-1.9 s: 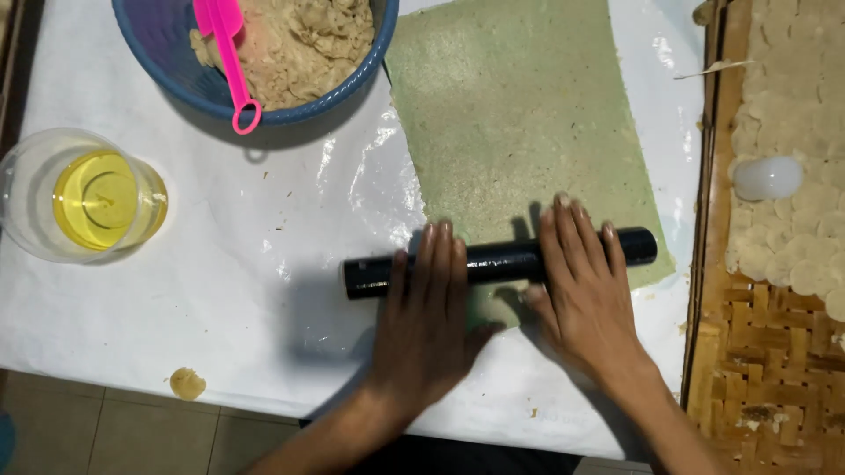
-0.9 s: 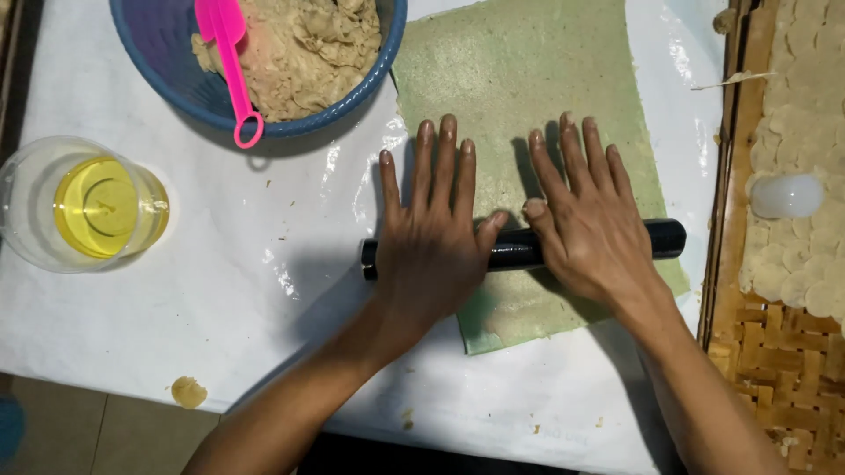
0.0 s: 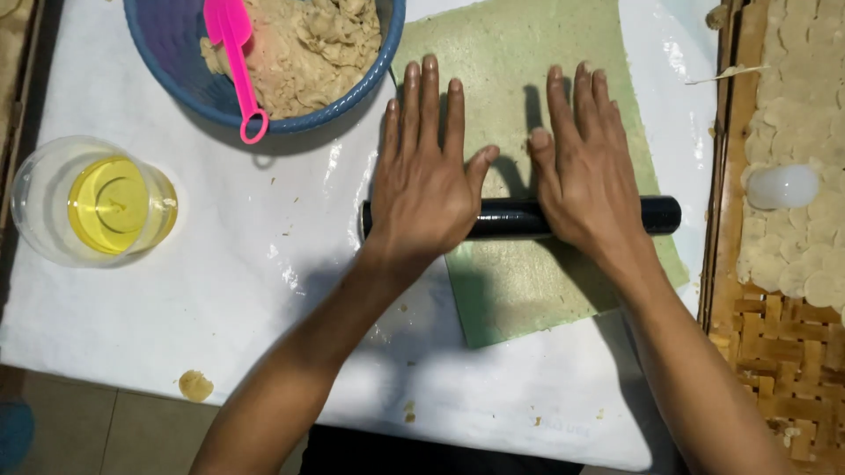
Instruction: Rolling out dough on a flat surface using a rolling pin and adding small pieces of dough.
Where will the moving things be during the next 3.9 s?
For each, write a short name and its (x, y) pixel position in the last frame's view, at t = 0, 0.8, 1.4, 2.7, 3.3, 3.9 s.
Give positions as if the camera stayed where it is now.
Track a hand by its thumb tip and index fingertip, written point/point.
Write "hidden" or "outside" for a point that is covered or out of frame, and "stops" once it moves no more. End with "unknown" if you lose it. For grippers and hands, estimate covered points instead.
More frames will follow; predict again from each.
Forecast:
black rolling pin: (522, 218) (542, 308) (528, 259) (333, 212) (320, 227) (326, 212)
small dough scrap: hidden (610, 315) (616, 316) (417, 226) hidden hidden
left hand: (489, 144)/(449, 80) (505, 335)/(494, 280) (482, 304)/(460, 256) (330, 258)/(289, 229) (340, 246)/(286, 218) (338, 240)/(288, 215)
right hand: (532, 131)/(558, 70) (630, 311)/(604, 313) (648, 295)/(608, 322) (413, 268)/(420, 221) (337, 58)/outside (322, 62)/(335, 57)

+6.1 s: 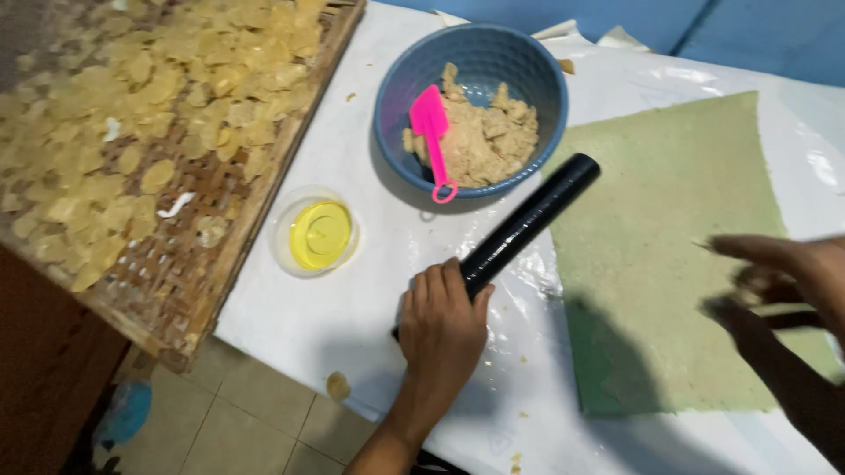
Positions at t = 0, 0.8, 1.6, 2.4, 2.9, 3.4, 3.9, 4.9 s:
black rolling pin: (496, 251) (490, 261) (497, 271) (499, 278) (556, 293) (578, 311) (573, 312) (579, 330)
small dough piece: (746, 284) (571, 313) (576, 319) (577, 317) (579, 325) hidden hidden hidden
left hand: (488, 285)/(459, 262) (493, 289)/(451, 270) (502, 300)/(460, 277) (498, 305)/(464, 281) (526, 330)/(503, 295) (548, 346)/(528, 298) (550, 342)/(536, 284) (548, 373)/(547, 323)
right hand: (723, 313)/(730, 242) (593, 333)/(573, 319) (598, 337)/(586, 312) (580, 326)/(588, 311) (591, 344)/(593, 330) (647, 345)/(633, 316) (597, 267)/(607, 214) (598, 295)/(613, 238)

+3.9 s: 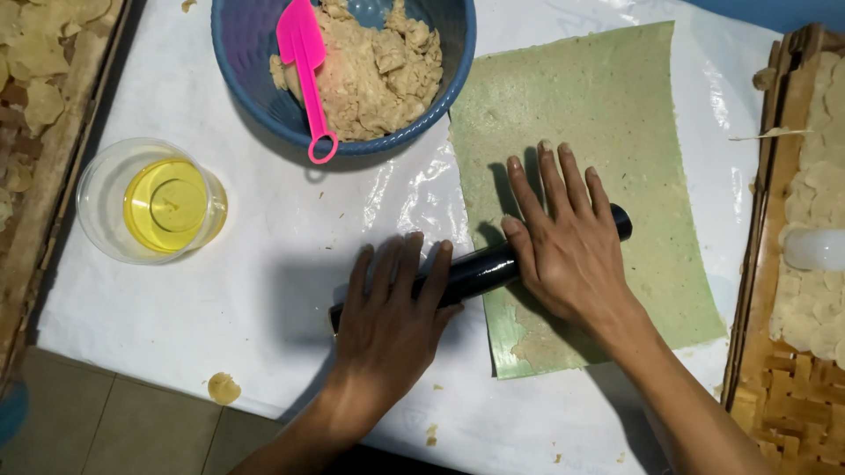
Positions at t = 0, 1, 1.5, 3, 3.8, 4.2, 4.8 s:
black rolling pin: (482, 270) (489, 289) (502, 333) (548, 319) (548, 319) (553, 269) (539, 316)
left hand: (459, 303)/(443, 243) (459, 335)/(456, 285) (446, 364)/(452, 311) (493, 335)/(498, 279) (517, 344)/(492, 271) (532, 236)/(492, 162) (505, 333)/(480, 266)
right hand: (506, 220)/(517, 158) (507, 250)/(522, 186) (560, 341)/(577, 277) (548, 295)/(581, 231) (546, 308)/(574, 245) (565, 200)/(599, 142) (491, 414)/(523, 336)

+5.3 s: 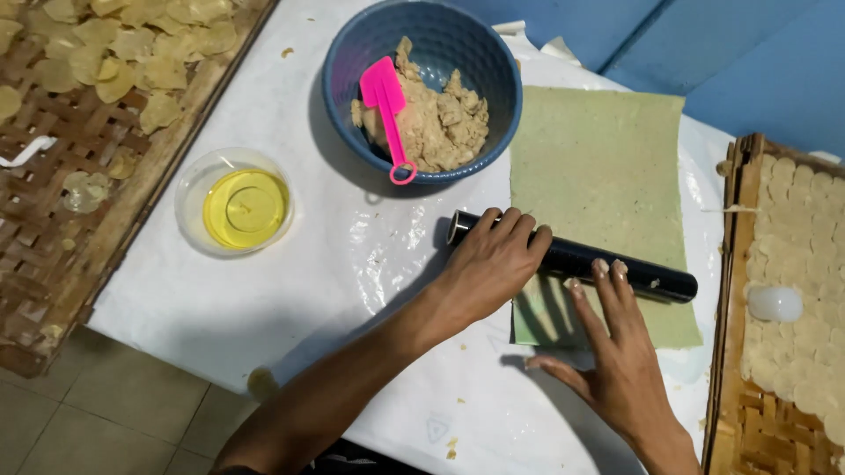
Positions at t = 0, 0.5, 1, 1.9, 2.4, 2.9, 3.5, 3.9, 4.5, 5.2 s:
black rolling pin: (572, 259) (585, 230) (579, 223) (592, 238) (619, 259) (600, 302) (584, 307) (584, 282) (559, 343) (553, 408)
small dough piece: hidden hidden (468, 74) (557, 291) (543, 290) (540, 296) (537, 303) stops
left hand: (520, 250)/(535, 235) (526, 233)/(530, 224) (516, 227)/(508, 236) (541, 239)/(563, 207) (557, 262)/(576, 224) (548, 304)/(570, 266) (549, 315)/(554, 247) (572, 250)/(555, 189) (500, 397)/(510, 320) (495, 410)/(490, 360)
right hand: (532, 364)/(571, 282) (451, 118)/(469, 114) (485, 82)/(478, 70) (570, 300)/(562, 292) (551, 321)/(550, 284) (598, 317)/(612, 287) (571, 306)/(605, 254) (601, 239)/(624, 204) (547, 383)/(578, 334) (553, 422)/(565, 379)

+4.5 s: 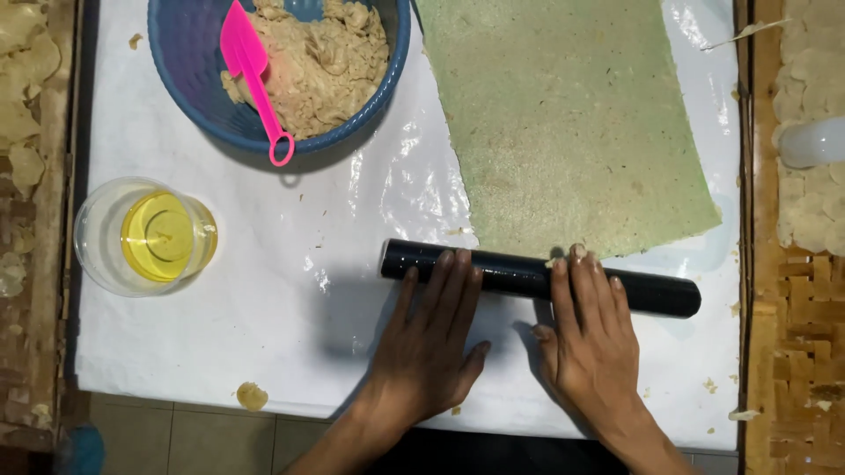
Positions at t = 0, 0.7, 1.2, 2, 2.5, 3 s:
black rolling pin: (540, 278) (540, 353) (540, 351) (546, 332) (522, 241) (519, 244)
small dough piece: (503, 246) (503, 246) (502, 309) (481, 259) hidden hidden
left hand: (488, 349)/(474, 271) (481, 366)/(458, 321) (479, 362)/(461, 319) (475, 349)/(465, 300) (478, 270)/(435, 206) (485, 275)/(432, 212)
right hand: (538, 322)/(561, 263) (544, 367)/(550, 319) (512, 333)/(509, 289) (529, 279)/(523, 237) (503, 216)/(502, 157) (507, 235)/(507, 159)

